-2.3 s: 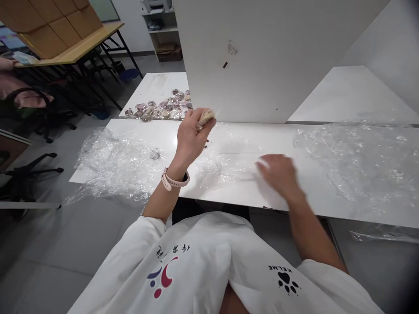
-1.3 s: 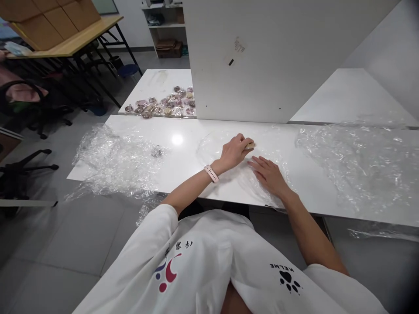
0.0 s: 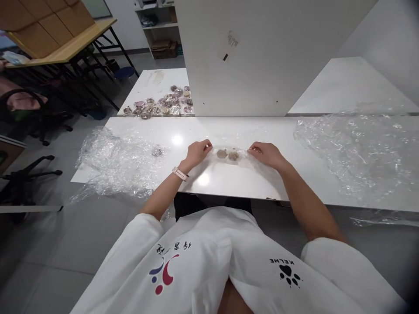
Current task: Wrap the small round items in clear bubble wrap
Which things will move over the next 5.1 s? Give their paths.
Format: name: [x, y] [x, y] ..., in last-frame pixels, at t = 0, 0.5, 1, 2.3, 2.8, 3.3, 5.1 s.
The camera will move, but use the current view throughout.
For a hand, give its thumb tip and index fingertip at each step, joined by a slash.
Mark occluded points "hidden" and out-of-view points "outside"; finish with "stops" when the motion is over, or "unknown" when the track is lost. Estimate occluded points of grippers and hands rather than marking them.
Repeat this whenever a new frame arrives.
pair of small round gold items: [228, 155] [228, 155] [228, 159] [236, 177] [316, 125] hidden hidden
clear bubble wrap sheet: [232, 157] [234, 155] [231, 159] [237, 175] [318, 125] hidden hidden
left hand: [209, 148]/[210, 150] [221, 159]/[227, 149] [218, 154]/[215, 149] [233, 170]/[225, 166] [209, 174]/[210, 168] [206, 177]/[209, 167] [182, 142]/[178, 137]
right hand: [248, 151]/[250, 154] [232, 162]/[229, 149] [236, 156]/[238, 154] [248, 161]/[232, 161] [319, 126]/[335, 119] [316, 74]/[304, 82] [292, 139]/[297, 136]

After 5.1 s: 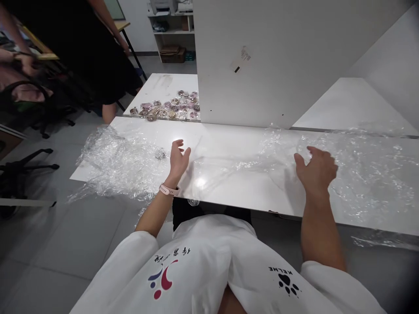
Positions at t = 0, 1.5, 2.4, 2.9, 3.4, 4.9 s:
clear bubble wrap sheet: [232, 166] [235, 167] [243, 173] [239, 176] [237, 171] [246, 165]
pair of small round pink items: hidden [190, 107] [215, 167] [217, 173] [224, 178] [240, 174]
left hand: [188, 148]/[184, 143] [191, 111]/[195, 107] [213, 176]/[225, 167] [214, 189]/[223, 166] [207, 209]/[218, 196] [234, 167]/[236, 166]
right hand: [298, 153]/[302, 151] [229, 174]/[227, 164] [297, 176]/[296, 175] [252, 187]/[251, 187] [232, 216]/[223, 206] [256, 176]/[251, 176]

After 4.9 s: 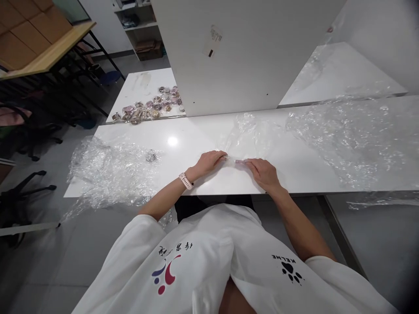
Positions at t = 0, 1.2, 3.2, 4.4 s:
left hand: [225, 157]/[227, 156] [225, 164]/[228, 152] [239, 152]/[241, 152] [168, 130]/[163, 120]
right hand: [248, 162]/[244, 163] [252, 166]/[249, 161] [285, 99]/[296, 99] [215, 162]/[212, 152]

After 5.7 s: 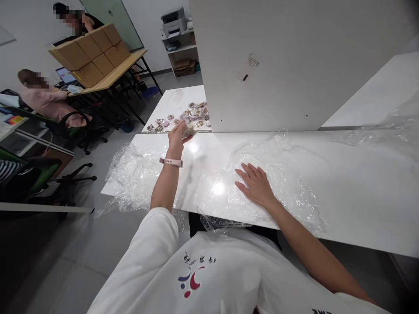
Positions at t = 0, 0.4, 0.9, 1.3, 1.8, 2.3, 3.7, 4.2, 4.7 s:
clear bubble wrap sheet: [259, 186] [260, 186] [264, 189] [273, 189] [268, 185] [259, 185] [279, 189] [308, 189] hidden
pair of small round gold items: [187, 133] [242, 189] [243, 190] [258, 201] [246, 192] [254, 190] [275, 189] [302, 185] hidden
left hand: [187, 124]/[186, 120] [259, 212]/[265, 200] [205, 209]/[191, 193] [271, 198]/[281, 186] [244, 199]/[256, 190] [240, 181]/[236, 178] [267, 184]/[268, 186] [271, 182]/[266, 185] [266, 170]/[265, 174]
right hand: [238, 181]/[236, 171] [268, 168]/[262, 163] [249, 205]/[243, 191] [260, 209]/[255, 198] [255, 213]/[250, 203] [280, 191]/[282, 189] [289, 196]/[281, 181] [316, 184]/[313, 183] unknown

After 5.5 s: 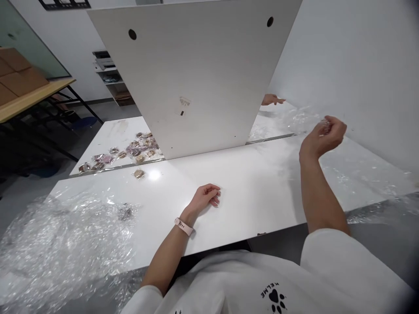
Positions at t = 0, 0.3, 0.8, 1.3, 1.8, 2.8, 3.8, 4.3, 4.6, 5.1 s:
clear bubble wrap sheet: hidden [262, 178] [206, 200] [221, 208] [221, 203] [219, 194] [227, 206] [228, 209] [222, 195] [228, 188]
small round gold item: [139, 174] [139, 174] [139, 174] [139, 174] [139, 174] [140, 169] [207, 218] [207, 218] [216, 206] [219, 197]
small round gold item: hidden hidden hidden hidden hidden hidden [217, 226] [217, 226] [217, 226] [223, 205]
left hand: [220, 189]/[220, 191] [190, 181]/[206, 187] [154, 205]/[157, 207] [150, 224]/[154, 222] [179, 212]/[182, 210] [145, 170]/[145, 168] [199, 214]/[195, 200] [182, 256]/[184, 256] [177, 195]/[178, 200] [215, 211]/[222, 193]
right hand: [319, 128]/[317, 122] [210, 208]/[202, 205] [251, 200]/[252, 189] unknown

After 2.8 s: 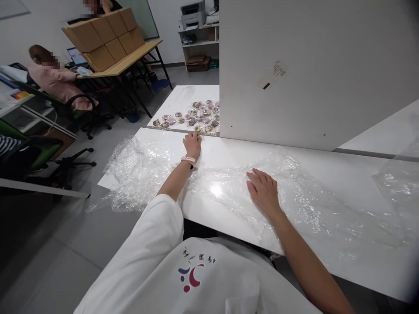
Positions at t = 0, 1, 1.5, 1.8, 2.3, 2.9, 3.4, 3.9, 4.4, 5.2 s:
clear bubble wrap sheet: [268, 192] [279, 211] [278, 215] [276, 197] [286, 192] [280, 207] [281, 202] [284, 194] [288, 194] [269, 216]
small round gold item: [195, 136] [246, 209] [246, 209] [259, 202] [267, 195] [264, 202] [271, 195] [271, 184] [288, 184] hidden
small round gold item: hidden [278, 233] [278, 233] [278, 233] [288, 213] [280, 219] [288, 217] [288, 201] [312, 207] hidden
left hand: [199, 138]/[199, 136] [241, 201]/[240, 186] [212, 226]/[214, 226] [225, 173]/[223, 178] [257, 206]/[275, 193] [257, 191]/[257, 189] [259, 192]/[258, 195] [255, 189]/[263, 176] [273, 188]/[276, 180] [276, 206]/[271, 206]
right hand: [251, 182]/[246, 175] [275, 216]/[271, 206] [296, 257]/[292, 258] [301, 209]/[299, 211] [271, 210]/[272, 190] [282, 205]/[282, 200] [290, 207]/[284, 208] [286, 201]/[284, 190] [314, 213]/[296, 202] [274, 235]/[261, 221]

